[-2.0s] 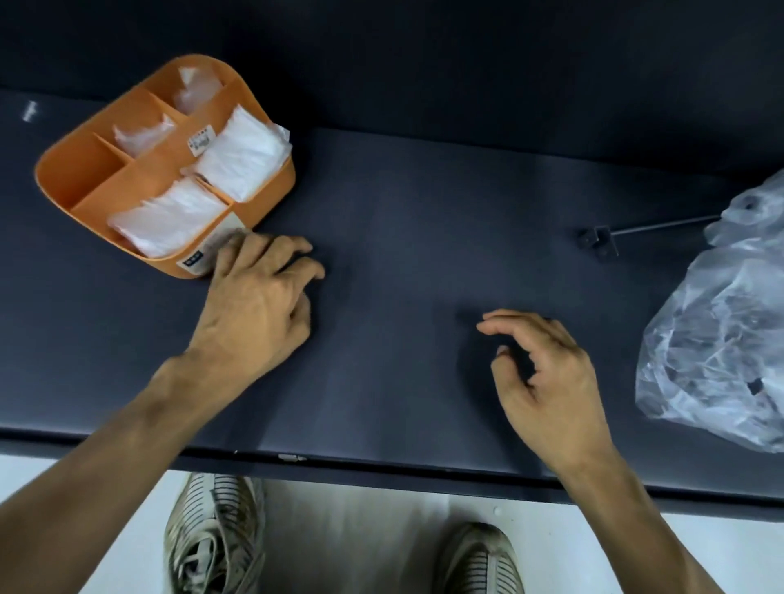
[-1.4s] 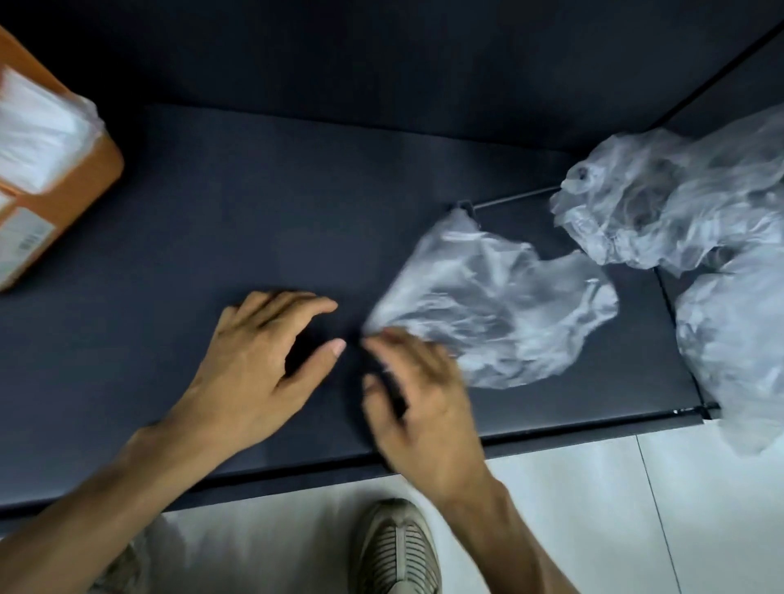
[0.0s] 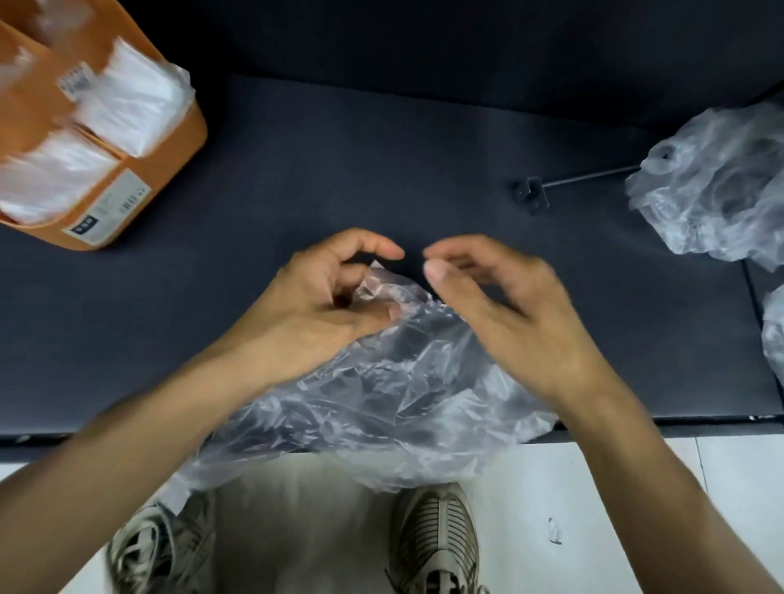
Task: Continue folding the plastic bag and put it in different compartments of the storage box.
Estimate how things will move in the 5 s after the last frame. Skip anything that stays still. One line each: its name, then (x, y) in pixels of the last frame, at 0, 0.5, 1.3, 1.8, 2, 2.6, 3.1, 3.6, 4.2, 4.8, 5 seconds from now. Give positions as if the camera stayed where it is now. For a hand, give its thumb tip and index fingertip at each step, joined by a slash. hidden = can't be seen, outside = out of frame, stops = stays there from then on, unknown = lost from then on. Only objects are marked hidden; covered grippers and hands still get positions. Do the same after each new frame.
clear plastic bag: (392, 398) (443, 331) (436, 314) (449, 315) (450, 319) (474, 279) (470, 280) (463, 282) (453, 280) (425, 301) (401, 300)
left hand: (404, 307)/(407, 254) (263, 254)/(261, 250) (222, 227)/(226, 237) (405, 353)/(403, 332) (449, 371)/(438, 361) (337, 305)/(305, 332) (337, 316)/(302, 343) (306, 314)/(288, 332) (302, 335)/(284, 311) (277, 287)/(275, 261) (281, 288)/(273, 253)
right hand: (423, 278)/(420, 278) (506, 244)/(502, 254) (529, 235)/(528, 250) (552, 299)/(531, 332) (522, 335)/(517, 350) (585, 269)/(549, 292) (555, 312)/(533, 328) (563, 315)/(559, 320) (563, 325)/(565, 329) (543, 312)/(546, 302) (483, 330)/(499, 297)

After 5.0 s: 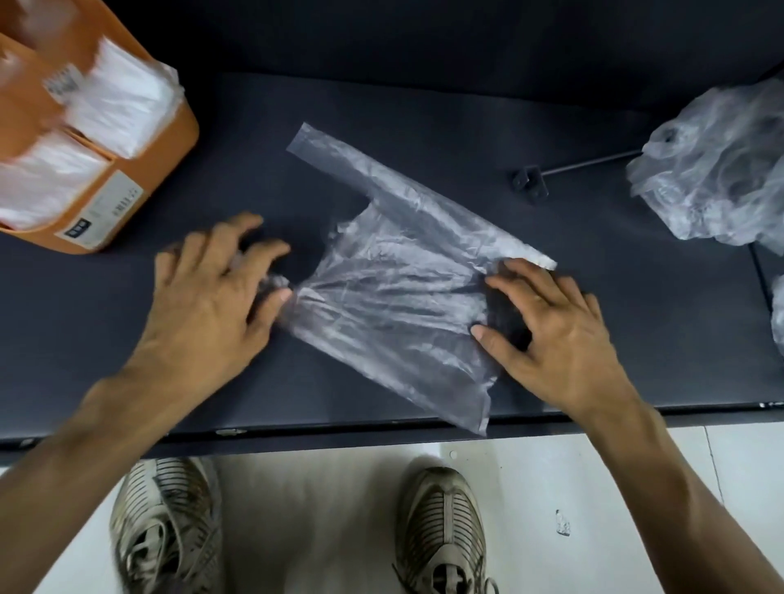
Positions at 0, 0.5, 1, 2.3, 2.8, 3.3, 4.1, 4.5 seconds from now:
clear plastic bag: (398, 294) (399, 268) (396, 271) (402, 268) (398, 264) (413, 291) (415, 283) (405, 281)
left hand: (277, 286)/(268, 251) (364, 360)/(355, 323) (347, 388)/(348, 390) (338, 328)/(313, 278) (308, 300)/(320, 287) (314, 284)/(308, 265) (324, 297)/(332, 253) (321, 267)/(317, 277)
right hand: (483, 322)/(498, 289) (449, 347)/(482, 308) (447, 388)/(463, 324) (487, 318)/(507, 288) (496, 334)/(484, 300) (516, 292)/(508, 283) (480, 341)/(485, 297) (488, 332)/(488, 294)

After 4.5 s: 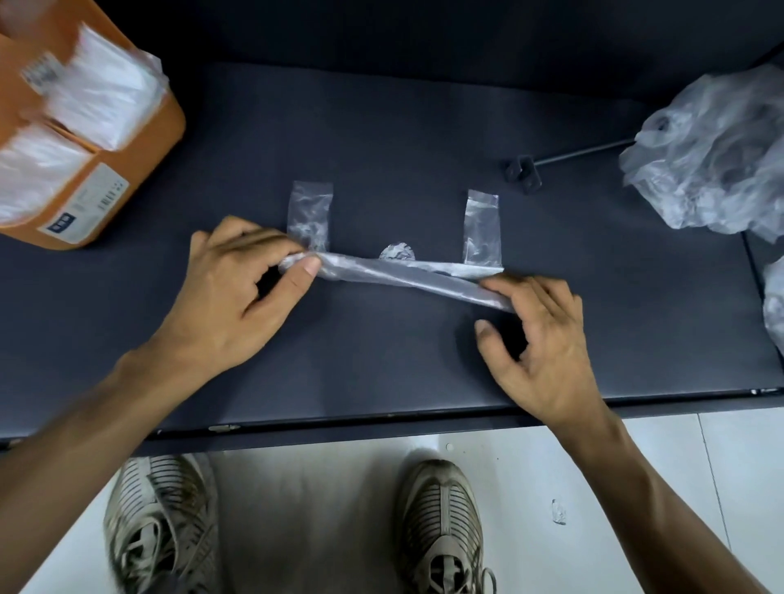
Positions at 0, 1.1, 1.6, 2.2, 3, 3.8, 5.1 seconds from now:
clear plastic bag: (398, 272) (396, 279) (417, 244) (387, 264) (392, 268) (396, 269) (384, 268)
left hand: (312, 259)/(309, 270) (321, 261)/(308, 252) (306, 288)/(330, 300) (364, 367)/(382, 346) (370, 303)/(378, 280) (376, 328)/(376, 264) (376, 280)/(382, 255)
right hand: (482, 323)/(482, 285) (486, 291)/(499, 289) (521, 230)/(513, 156) (376, 381)/(387, 320) (400, 345)/(396, 305) (415, 278)/(419, 258) (405, 263)/(406, 267)

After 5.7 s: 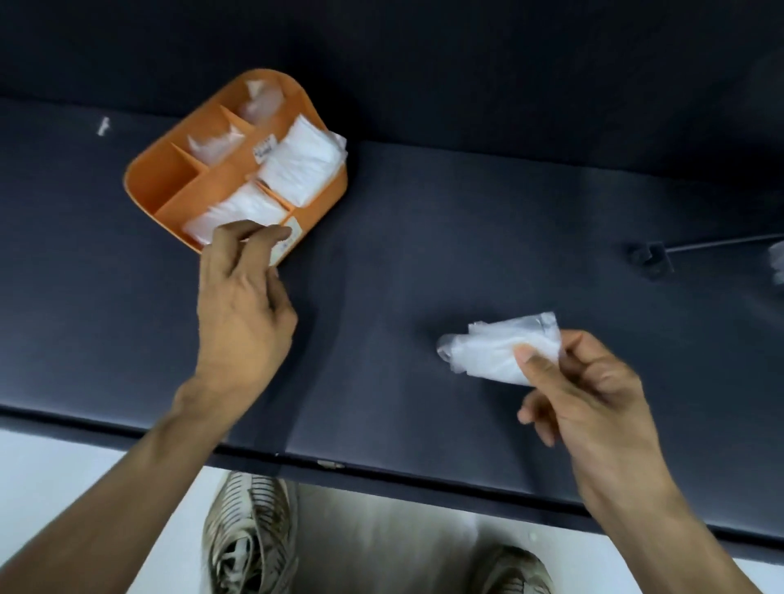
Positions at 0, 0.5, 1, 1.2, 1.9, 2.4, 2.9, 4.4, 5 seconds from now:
orange storage box: (236, 169) (437, 236) (449, 246) (448, 245) (322, 201) stops
clear plastic bag: (505, 349) (462, 231) (377, 241) (385, 235) (245, 209) stops
clear plastic bag: (777, 261) (777, 261) (777, 261) (777, 261) (777, 261) (777, 261) outside (647, 290) (644, 378)
left hand: (266, 281)/(277, 235) (401, 341)/(424, 331) (390, 289)/(361, 210) (388, 278)/(369, 223) (438, 276)/(439, 215) (596, 369)/(625, 280) (591, 368)/(637, 266) (527, 238)/(508, 246) (460, 248)/(484, 251)
right hand: (520, 351)/(521, 353) (484, 243)/(498, 239) (384, 257)/(366, 221) (416, 239)/(392, 205) (574, 329)/(556, 299) outside (708, 361)/(692, 353) (653, 272)/(654, 280) (693, 294)/(655, 309)

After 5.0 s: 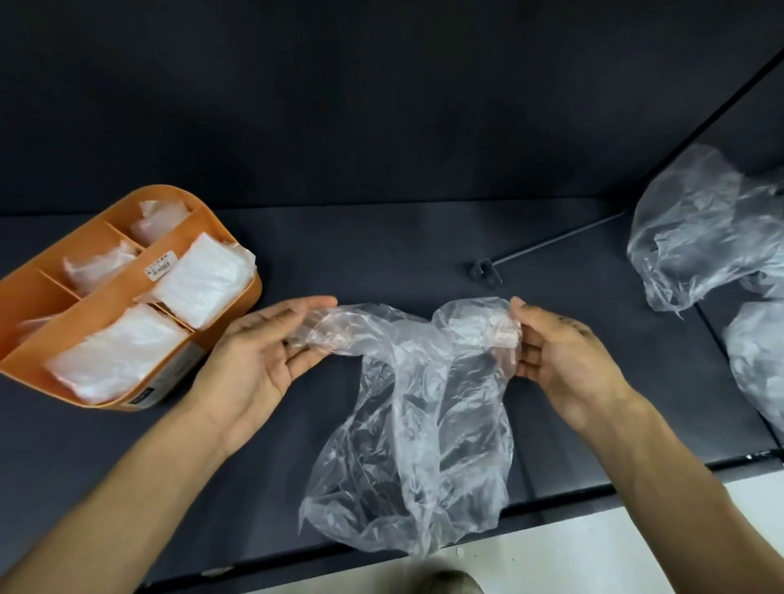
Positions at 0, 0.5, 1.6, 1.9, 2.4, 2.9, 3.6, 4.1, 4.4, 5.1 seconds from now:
clear plastic bag: (416, 423) (426, 395) (422, 371) (416, 347) (434, 334) (449, 356) (405, 382) (390, 372) (392, 375) (412, 387)
left hand: (304, 308)/(330, 305) (302, 323)/(311, 323) (370, 471)/(381, 468) (339, 442)/(361, 444) (350, 448)/(353, 419) (281, 458)/(295, 401) (317, 425)/(338, 392) (371, 508)/(351, 426) (364, 533)/(358, 440) (291, 338)/(287, 286)
right hand: (508, 304)/(490, 320) (521, 306)/(520, 313) (534, 412)/(519, 431) (508, 388)/(483, 410) (509, 396)/(507, 413) (550, 406)/(553, 421) (517, 396)/(508, 375) (493, 436)/(486, 384) (491, 443)/(489, 384) outside/(337, 511)

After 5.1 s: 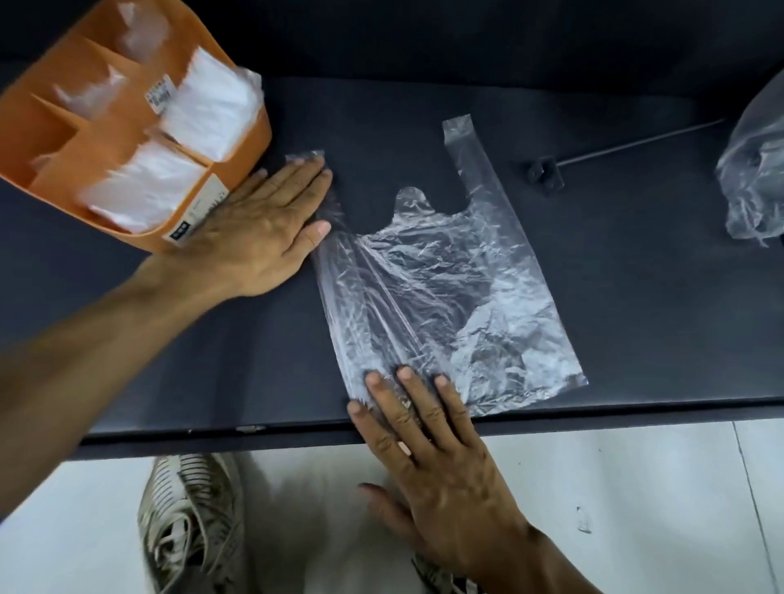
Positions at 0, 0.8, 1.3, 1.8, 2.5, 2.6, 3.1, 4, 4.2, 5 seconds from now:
clear plastic bag: (441, 300) (421, 291) (417, 278) (412, 275) (406, 273) (406, 272) (407, 286) (416, 290) (414, 289) (427, 310)
left hand: (326, 223)/(323, 169) (354, 374)/(357, 378) (314, 284)/(313, 294) (312, 267)/(301, 276) (324, 334)/(323, 270) (319, 330)/(335, 275) (331, 311)/(336, 284) (315, 329)/(332, 266) (312, 305)/(325, 266) (334, 282)/(325, 276)
right hand: (365, 476)/(364, 394) (495, 423)/(503, 359) (517, 307)/(514, 328) (509, 284)/(522, 311) (464, 357)/(477, 310) (467, 358)/(471, 306) (521, 308)/(505, 307) (479, 345)/(483, 288) (500, 324)/(489, 286) (515, 309)/(537, 326)

